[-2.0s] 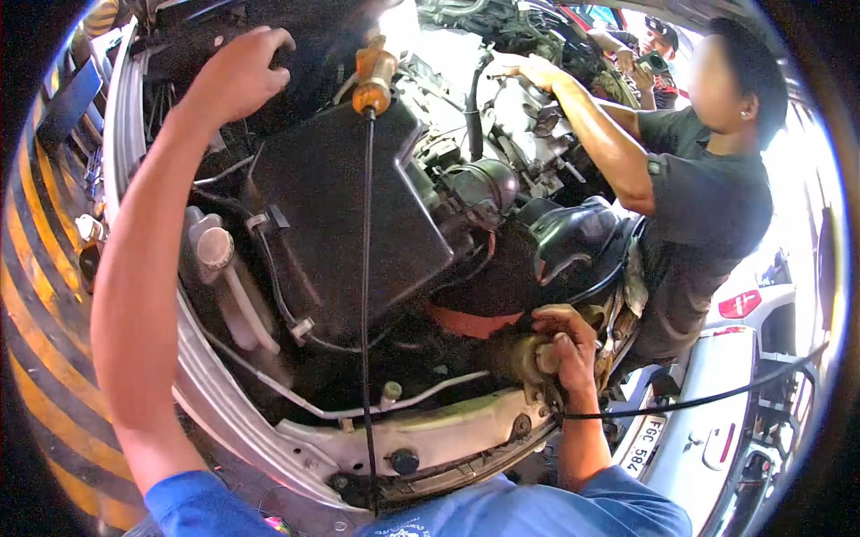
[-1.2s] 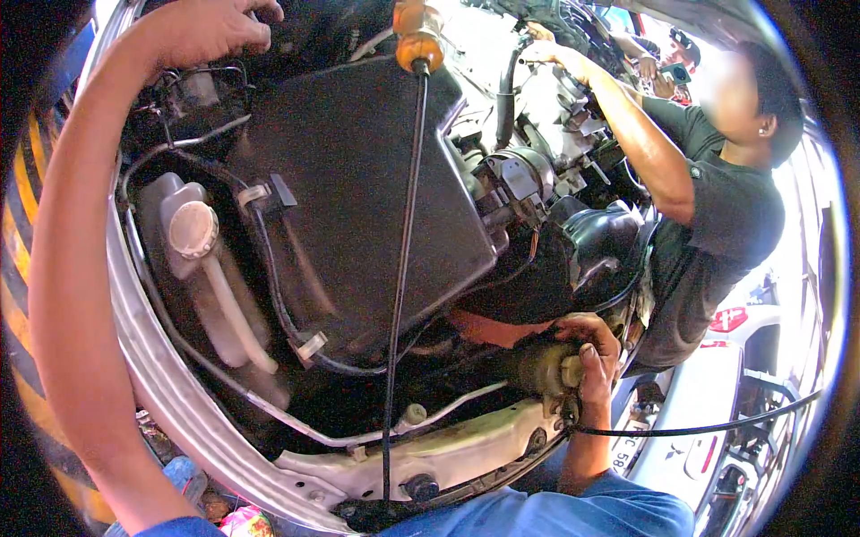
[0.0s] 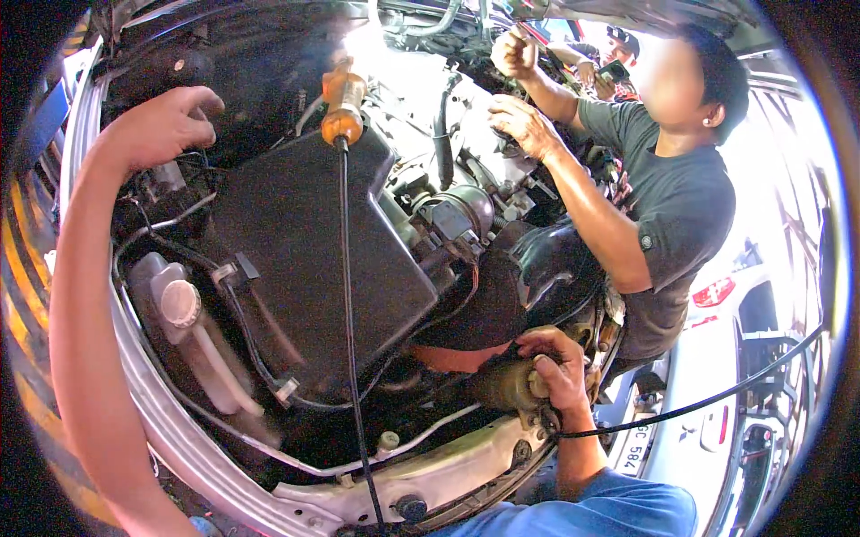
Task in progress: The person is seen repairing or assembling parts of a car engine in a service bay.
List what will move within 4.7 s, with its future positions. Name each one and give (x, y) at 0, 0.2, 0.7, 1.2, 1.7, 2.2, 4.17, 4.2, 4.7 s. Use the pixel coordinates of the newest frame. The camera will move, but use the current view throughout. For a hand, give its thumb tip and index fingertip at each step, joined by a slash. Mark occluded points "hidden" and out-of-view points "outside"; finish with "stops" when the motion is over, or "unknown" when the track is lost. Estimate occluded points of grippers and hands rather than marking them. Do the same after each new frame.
left hand: (204, 137)/(215, 111) (206, 136)/(213, 110) (207, 133)/(217, 108) (207, 133)/(217, 107) (204, 135)/(217, 109) (200, 131)/(211, 107) (181, 139)/(194, 117) (181, 140)/(193, 118) (179, 146)/(192, 122)

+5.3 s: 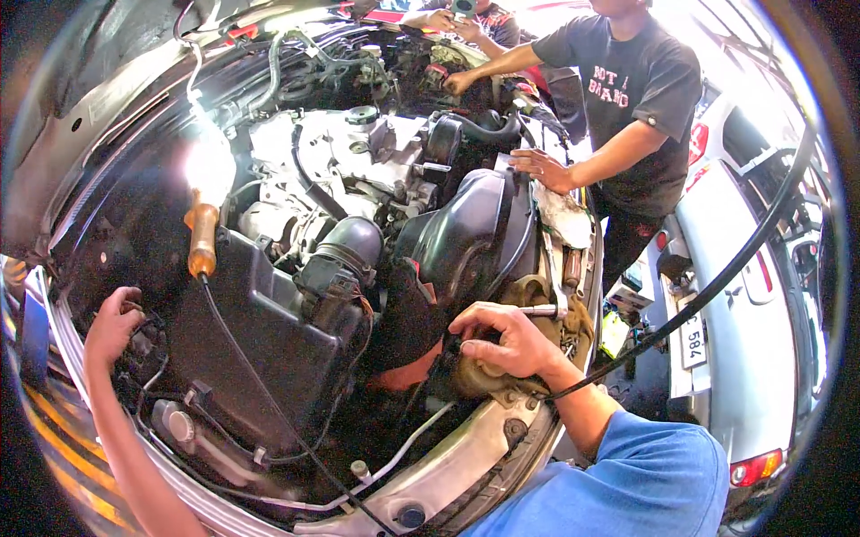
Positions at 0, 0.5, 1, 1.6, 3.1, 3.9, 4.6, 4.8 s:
left hand: (137, 317)/(136, 294) (140, 314)/(138, 292) (140, 314)/(139, 292) (140, 314)/(138, 289) (142, 463)/(106, 467) (155, 476)/(122, 482) stops
right hand: (463, 349)/(456, 330) (466, 348)/(460, 330) (466, 348)/(460, 328) (465, 347)/(458, 328) (445, 370)/(432, 355) (492, 398)/(468, 380) stops

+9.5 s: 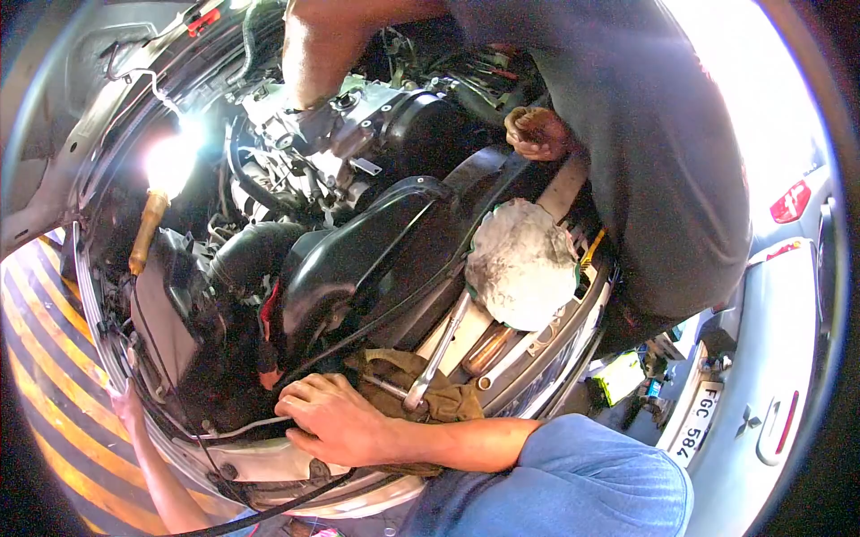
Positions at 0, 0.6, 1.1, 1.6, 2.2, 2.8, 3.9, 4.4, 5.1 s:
left hand: (127, 375)/(107, 372) (129, 376)/(109, 374) (128, 376)/(108, 375) (129, 374)/(111, 373) (129, 374)/(110, 374) (131, 371)/(113, 369) (136, 365)/(118, 366) (137, 370)/(117, 368) (159, 262)/(137, 251)
right hand: (296, 433)/(287, 412) (296, 434)/(286, 409) (296, 438)/(286, 413) (297, 438)/(286, 412) (301, 438)/(288, 414) (298, 432)/(287, 408) (299, 410)/(295, 388) (299, 410)/(299, 387) (288, 415)/(285, 390)

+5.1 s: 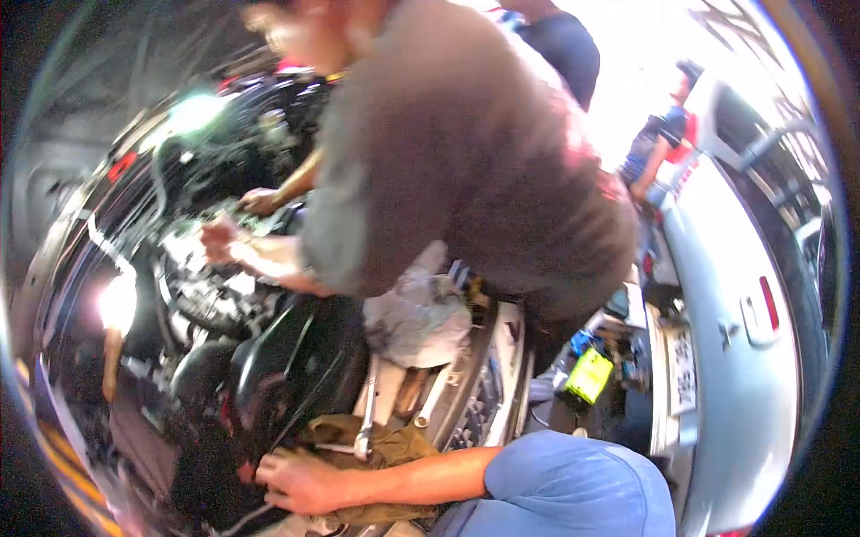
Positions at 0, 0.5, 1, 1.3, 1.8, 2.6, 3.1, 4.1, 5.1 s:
left hand: (127, 390)/(105, 381) (139, 342)/(118, 332) (132, 495)/(114, 494) stops
right hand: (274, 499)/(264, 478) (270, 496)/(261, 474) (283, 500)/(275, 480) (284, 504)/(275, 485) (284, 504)/(274, 485) (290, 515)/(273, 494) (290, 513)/(272, 493) unknown

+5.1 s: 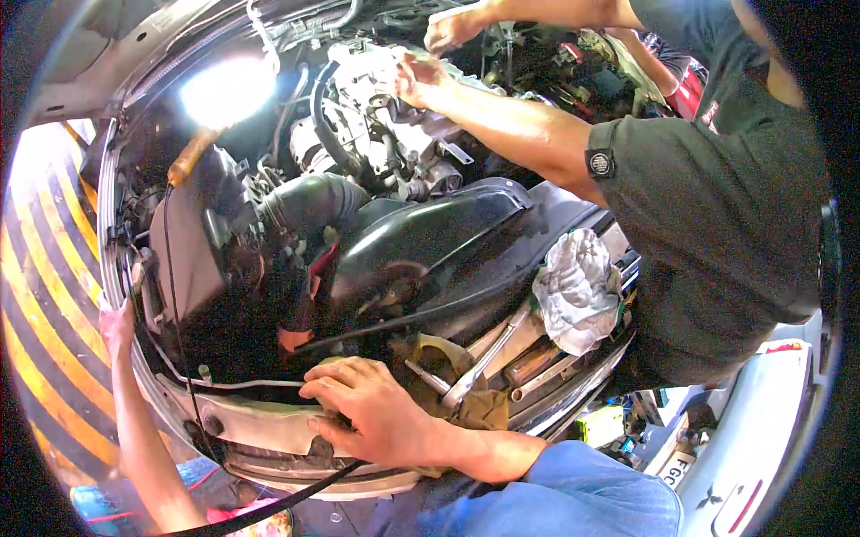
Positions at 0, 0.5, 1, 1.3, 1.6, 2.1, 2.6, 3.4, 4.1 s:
left hand: (125, 297)/(105, 289) (126, 295)/(110, 287) (124, 299)/(104, 289) (121, 301)/(101, 289) (123, 300)/(103, 290) (123, 300)/(104, 290) (123, 299)/(103, 290) (132, 293)/(112, 288) (146, 152)/(139, 121)

